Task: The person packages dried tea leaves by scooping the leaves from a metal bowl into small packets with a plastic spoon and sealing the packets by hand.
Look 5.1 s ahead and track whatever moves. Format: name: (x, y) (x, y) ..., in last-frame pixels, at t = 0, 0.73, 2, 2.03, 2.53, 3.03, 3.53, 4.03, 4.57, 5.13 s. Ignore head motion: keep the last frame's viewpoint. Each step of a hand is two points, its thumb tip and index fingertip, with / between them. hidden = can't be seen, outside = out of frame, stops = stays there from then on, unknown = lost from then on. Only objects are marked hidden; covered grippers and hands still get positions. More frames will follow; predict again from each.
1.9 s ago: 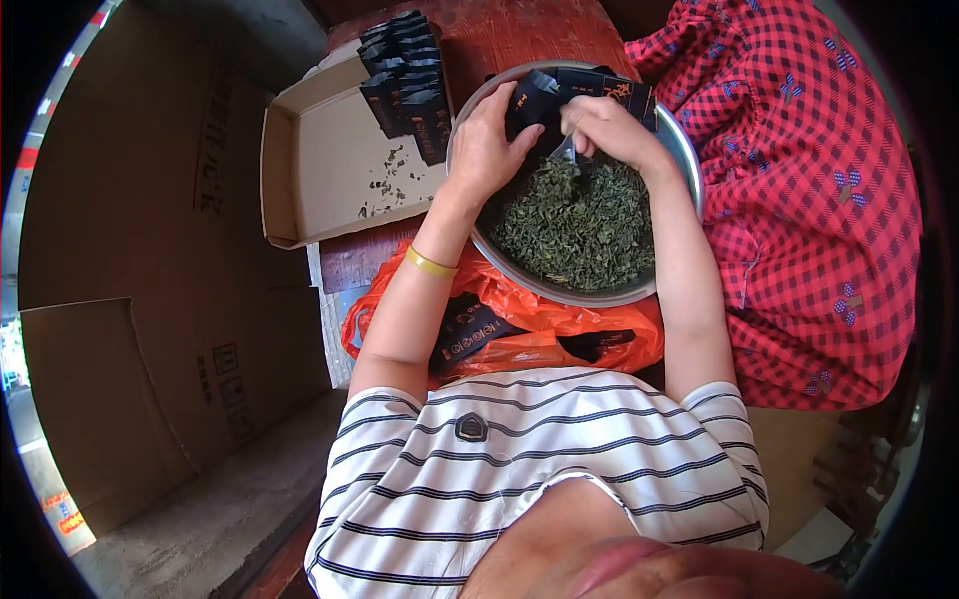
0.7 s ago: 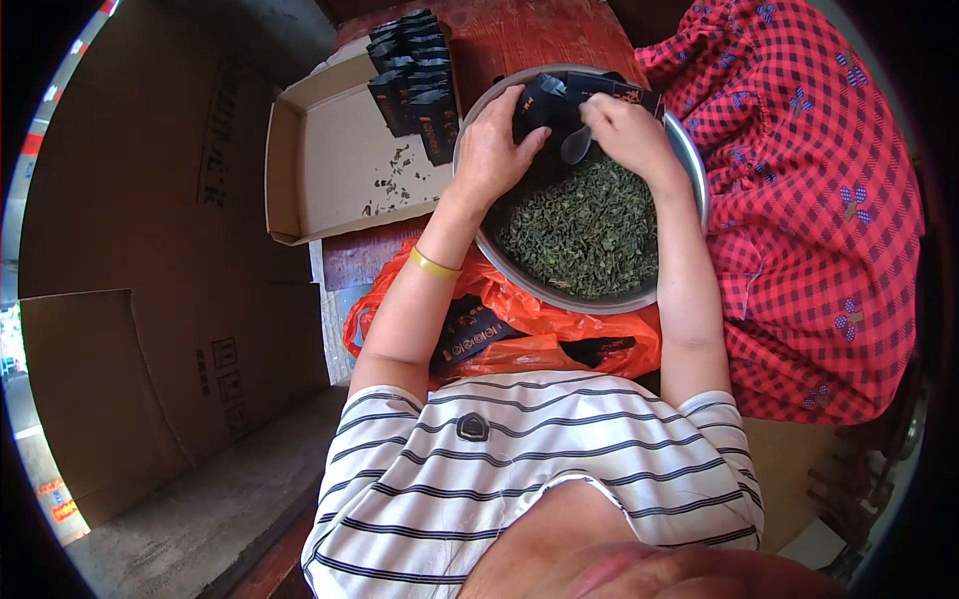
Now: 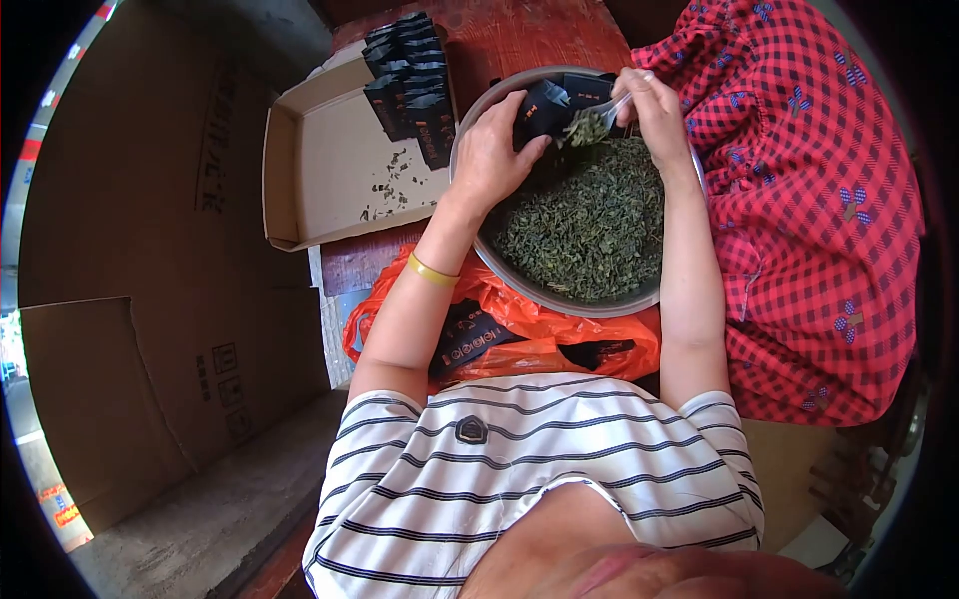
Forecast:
clear plastic spoon: (599, 115) (569, 98) (611, 78) (607, 78) (575, 92) (595, 88) (574, 160) hidden hidden hidden
small black tea packet: (544, 114) (546, 116) (547, 113) (546, 114) (547, 116) (540, 112) (521, 114) (564, 119) (571, 126) (562, 134)
left hand: (545, 140)/(522, 92) (547, 145)/(524, 94) (548, 144)/(525, 91) (548, 144)/(525, 91) (549, 144)/(524, 91) (545, 135)/(522, 88) (543, 129)/(509, 100) (545, 128)/(529, 103) (551, 136)/(537, 113) (548, 142)/(540, 112)
right hand: (623, 74)/(610, 95) (588, 88)/(591, 85) (657, 62)/(633, 70) (647, 65)/(626, 71) (591, 85)/(594, 86) (643, 72)/(627, 77) (571, 131)/(576, 117) (558, 136)/(561, 104) (569, 139)/(570, 112) (561, 133)/(561, 111)

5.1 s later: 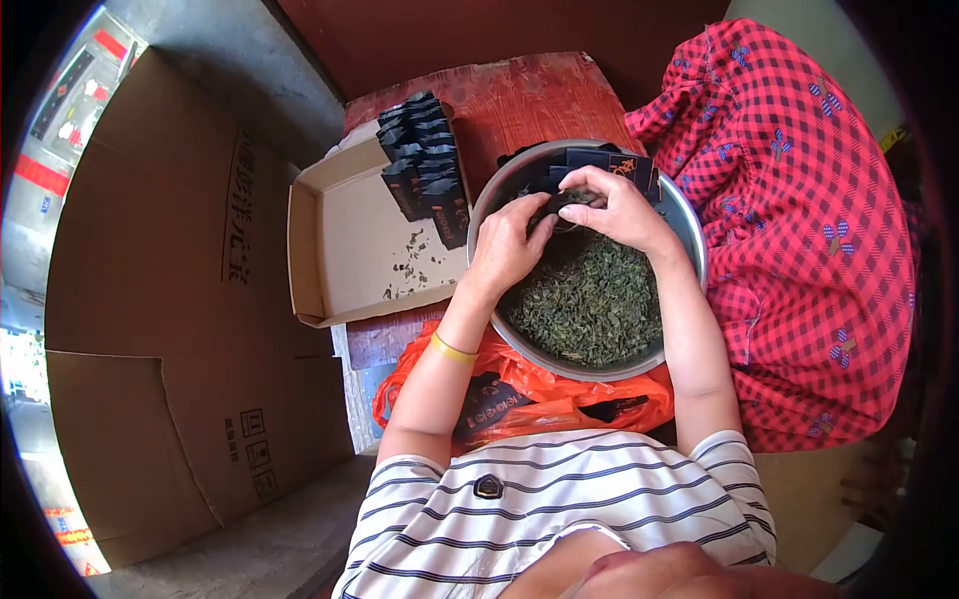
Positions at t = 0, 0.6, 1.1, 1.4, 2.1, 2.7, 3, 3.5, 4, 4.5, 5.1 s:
small black tea packet: (566, 213) (558, 208) (557, 219) (558, 215) (569, 227) (556, 211) (558, 222) (554, 240) (394, 209) (398, 206) (402, 203)
left hand: (554, 221)/(545, 193) (541, 205)/(531, 194) (543, 202)/(534, 207) (540, 207)/(530, 201) (558, 223)/(555, 211) (535, 202)/(532, 193) (537, 207)/(533, 204) (533, 204)/(517, 210) (374, 204)/(371, 199) (416, 192)/(401, 171) (563, 191)/(526, 161)
right hand: (566, 212)/(564, 189) (558, 209)/(560, 188) (556, 203)/(566, 194) (561, 197)/(563, 182) (596, 218)/(581, 207) (567, 206)/(564, 175) (553, 204)/(560, 196) (542, 192)/(555, 196) (561, 176)/(552, 168) (574, 210)/(574, 194) (551, 205)/(553, 199)

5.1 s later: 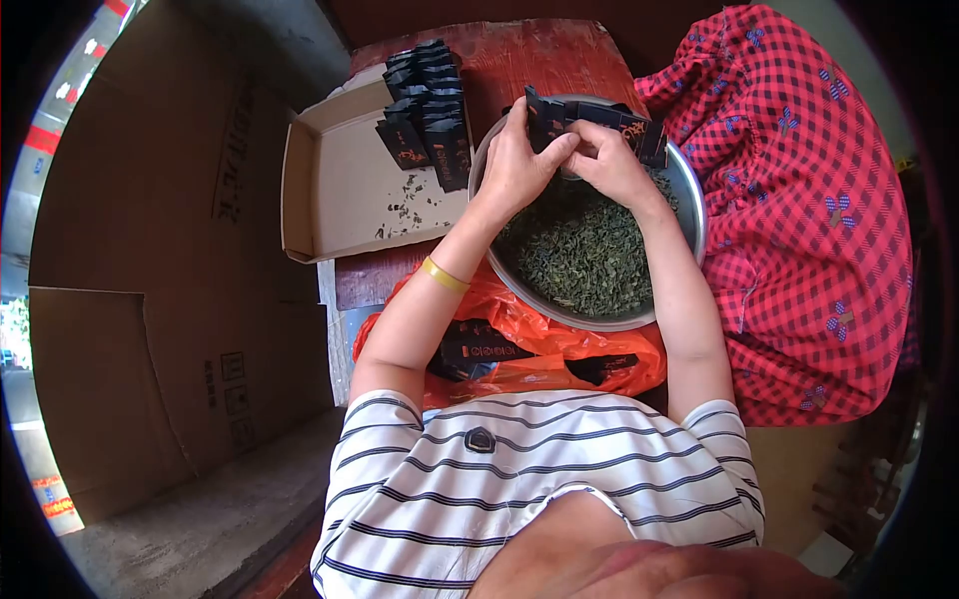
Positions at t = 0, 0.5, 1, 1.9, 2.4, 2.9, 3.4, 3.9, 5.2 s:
clear plastic spoon: (571, 169) (589, 169) (583, 166) (574, 163) (563, 174) (588, 177) (614, 131) (612, 144) (604, 126)
small black tea packet: (542, 123) (562, 142) (573, 152) (552, 132) (551, 130) (563, 141) (574, 149) stops
left hand: (570, 137)/(534, 106) (564, 168)/(544, 107) (564, 175)/(564, 126) (554, 152)/(540, 108) (555, 145)/(537, 106) (559, 158)/(547, 114) (573, 179)/(565, 131) (569, 170)/(555, 123) (575, 176)/(559, 129)
right hand: (556, 151)/(558, 146) (575, 130)/(570, 129) (582, 144)/(576, 141) (596, 165)/(597, 161) (564, 151)/(565, 157) (590, 127)/(588, 152) (645, 98)/(635, 109) (625, 113)/(623, 118) (621, 110)/(626, 109)

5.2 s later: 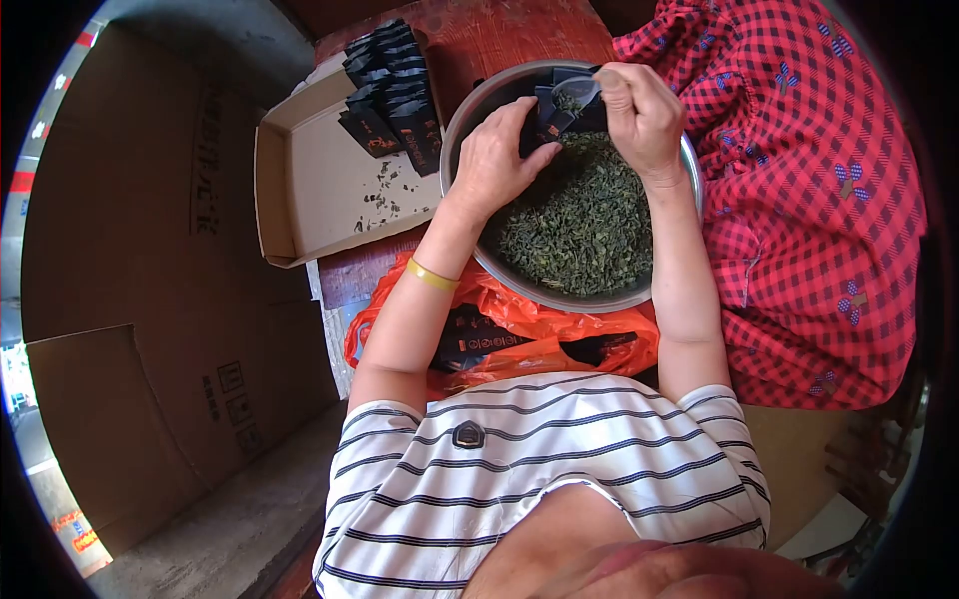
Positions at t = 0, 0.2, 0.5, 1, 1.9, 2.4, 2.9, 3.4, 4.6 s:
clear plastic spoon: (578, 91) (591, 89) (554, 164) (602, 106) (566, 94) (551, 101) (565, 106) (549, 143) (549, 143)
small black tea packet: (548, 120) (548, 115) (539, 110) (544, 115) (545, 116) (544, 117) (520, 106) (524, 110) (531, 124)
left hand: (554, 148)/(531, 98) (550, 145)/(527, 96) (549, 137)/(521, 89) (546, 141)/(523, 92) (546, 146)/(525, 97) (545, 146)/(524, 98) (537, 128)/(504, 82) (543, 130)/(501, 95) (515, 118)/(512, 108)
right hand: (596, 72)/(602, 71) (616, 62)/(613, 68) (556, 139)/(554, 147) (624, 57)/(607, 83) (584, 77)/(585, 76) (567, 85)/(574, 87) (594, 66)/(587, 82) (562, 122)/(551, 95) (528, 119)/(533, 103)

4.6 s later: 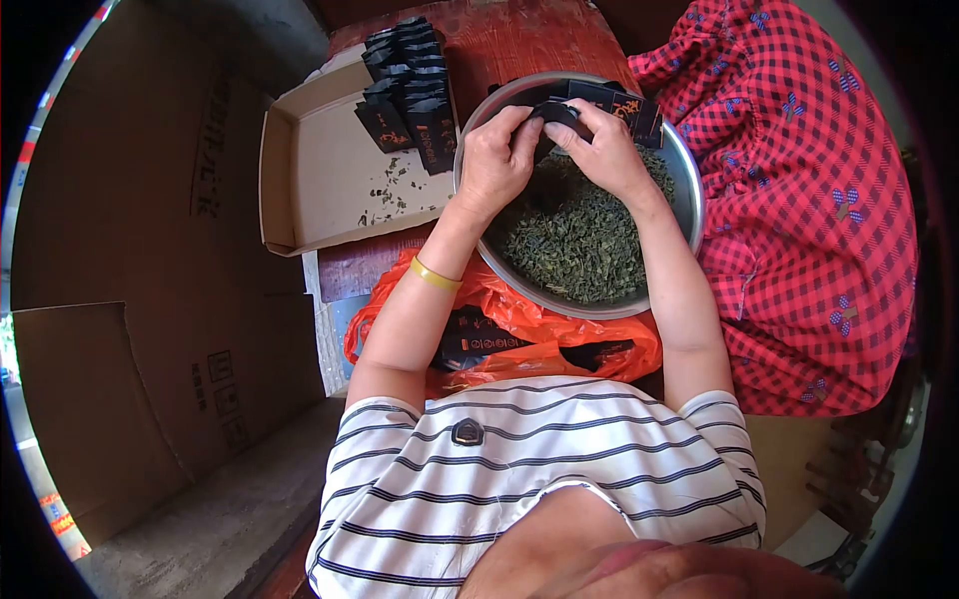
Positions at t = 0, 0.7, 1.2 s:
small black tea packet: (550, 132) (576, 110) (568, 112)
right hand: (548, 127)/(553, 111) (589, 99)/(593, 95) (587, 100)/(593, 98)

